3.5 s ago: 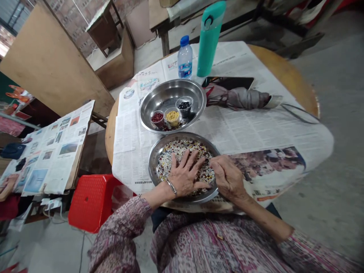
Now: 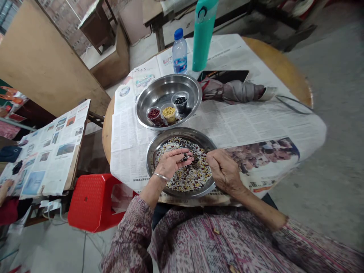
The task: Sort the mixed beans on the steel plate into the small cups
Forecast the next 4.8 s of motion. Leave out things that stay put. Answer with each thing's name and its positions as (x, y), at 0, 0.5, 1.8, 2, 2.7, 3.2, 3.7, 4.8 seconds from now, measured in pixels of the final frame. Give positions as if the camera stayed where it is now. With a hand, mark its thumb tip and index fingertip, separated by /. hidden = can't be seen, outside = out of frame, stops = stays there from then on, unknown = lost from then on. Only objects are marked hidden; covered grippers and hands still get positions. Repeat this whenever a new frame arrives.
handful of black and white beans: (185, 158) (185, 156) (168, 164) (170, 169) (158, 168) (163, 168) stops
left hand: (186, 155)/(189, 151) (183, 157)/(189, 148) (166, 158)/(167, 155) (167, 161)/(168, 158) (155, 161)/(156, 158) (160, 161)/(161, 159) stops
right hand: (209, 158)/(207, 164) (210, 158)/(207, 164) (198, 159)/(195, 158) (191, 159)/(191, 158) (172, 173)/(164, 172) (187, 164)/(182, 164) (172, 157)/(169, 159) (182, 161)/(180, 161)

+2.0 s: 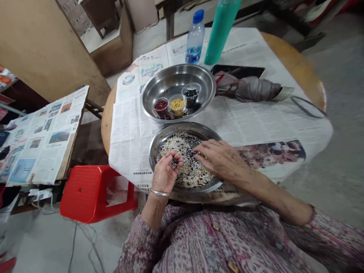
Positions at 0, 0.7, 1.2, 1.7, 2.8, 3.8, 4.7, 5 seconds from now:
handful of black and white beans: (175, 163) (163, 161) (168, 162) (168, 162) (169, 162) (169, 162) (170, 166) (169, 163)
left hand: (173, 154)/(173, 152) (160, 154)/(160, 151) (164, 154)/(166, 152) (166, 154)/(167, 152) (165, 154)/(168, 152) (165, 154)/(168, 152) (165, 157)/(168, 156) (165, 153)/(167, 153)
right hand: (198, 154)/(196, 154) (175, 167)/(167, 166) (192, 159)/(186, 159) (176, 151)/(172, 153) (187, 156)/(184, 156) (192, 162)/(189, 155) (185, 165)/(182, 163) (188, 154)/(185, 154)

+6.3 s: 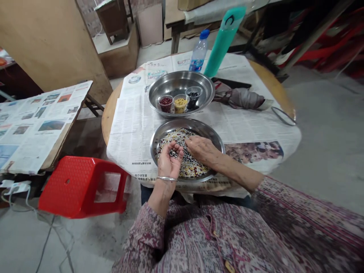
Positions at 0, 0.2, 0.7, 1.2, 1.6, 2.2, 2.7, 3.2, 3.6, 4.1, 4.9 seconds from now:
handful of black and white beans: (173, 154) (174, 154) (172, 152) (173, 155) (176, 155) (176, 150) (177, 151) (179, 152) (183, 156) (182, 152) (180, 154)
left hand: (168, 144)/(173, 144) (166, 145)/(175, 142) (167, 144)/(173, 144) (167, 146)/(172, 147) (166, 146)/(177, 140) (166, 142)/(177, 135) (166, 142)/(179, 135) (165, 140)/(182, 132) (165, 140)/(188, 131) (163, 138)/(187, 130) (161, 138)/(184, 127)
right hand: (190, 145)/(186, 147) (189, 143)/(186, 144) (202, 140)/(197, 142) (195, 152)/(190, 154) (194, 142)/(190, 143) (184, 153)/(182, 156) (183, 153)/(180, 152) (185, 157)/(181, 140) (182, 163)/(176, 145) (190, 162)/(182, 150) (186, 166)/(183, 148)

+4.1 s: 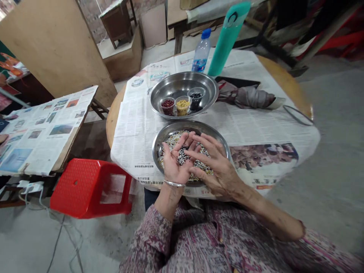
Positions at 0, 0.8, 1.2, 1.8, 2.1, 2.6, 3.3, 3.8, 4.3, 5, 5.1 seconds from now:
right hand: (190, 167)/(183, 154) (187, 170)/(183, 153) (188, 170)/(184, 154) (188, 170)/(183, 155) (187, 168)/(182, 153) (192, 166)/(188, 154) (186, 171)/(179, 159) (185, 171)/(179, 162) (183, 164)/(181, 156) stops

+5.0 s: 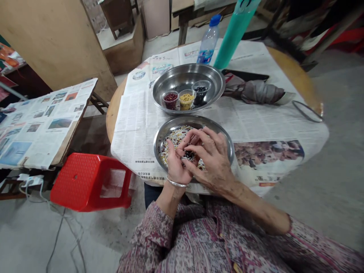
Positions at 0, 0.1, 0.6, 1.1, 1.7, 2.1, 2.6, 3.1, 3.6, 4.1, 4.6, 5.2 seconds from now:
handful of black and white beans: (188, 156) (188, 156) (187, 154) (184, 156) (184, 156) (184, 155) (186, 151) (185, 155) (185, 154) (182, 154) (185, 150) (182, 148)
left hand: (168, 139)/(195, 131) (169, 139)/(195, 131) (168, 139)/(190, 129) (167, 138)/(189, 127) (164, 138)/(186, 125) (163, 137)/(187, 125) (165, 136)/(189, 124) (163, 136)/(188, 124) (164, 136)/(190, 124) (160, 135)/(186, 124) (164, 135)/(191, 124) (161, 132)/(183, 120)
right hand: (185, 158)/(186, 151) (184, 158)/(185, 152) (185, 156)/(191, 159) (185, 160)/(184, 157) (195, 157)/(192, 152) (194, 162)/(191, 158) (185, 163)/(179, 159) (195, 162)/(193, 161) (192, 158)/(189, 161) (197, 156)/(192, 156) (186, 160)/(181, 162) (192, 152)/(190, 155)

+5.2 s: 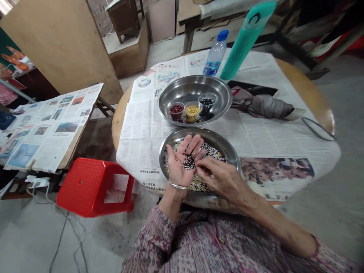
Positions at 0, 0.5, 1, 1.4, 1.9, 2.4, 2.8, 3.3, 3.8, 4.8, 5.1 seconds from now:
left hand: (168, 145)/(190, 135) (169, 143)/(194, 134) (167, 144)/(190, 133) (168, 145)/(191, 135) (169, 146)/(193, 138) (169, 146)/(187, 137) (172, 146)/(183, 135) (173, 145)/(196, 136) (176, 147)/(200, 138) (166, 147)/(189, 136) (169, 149)/(192, 137)
right hand: (199, 168)/(197, 171) (196, 167)/(193, 162) (196, 165)/(191, 166) (197, 166)/(194, 168) (198, 168)/(195, 171) (206, 166)/(203, 167) (209, 164)/(204, 163) (202, 163)/(198, 160) (194, 160)/(193, 159) (197, 170)/(194, 170) (190, 171)/(181, 165)

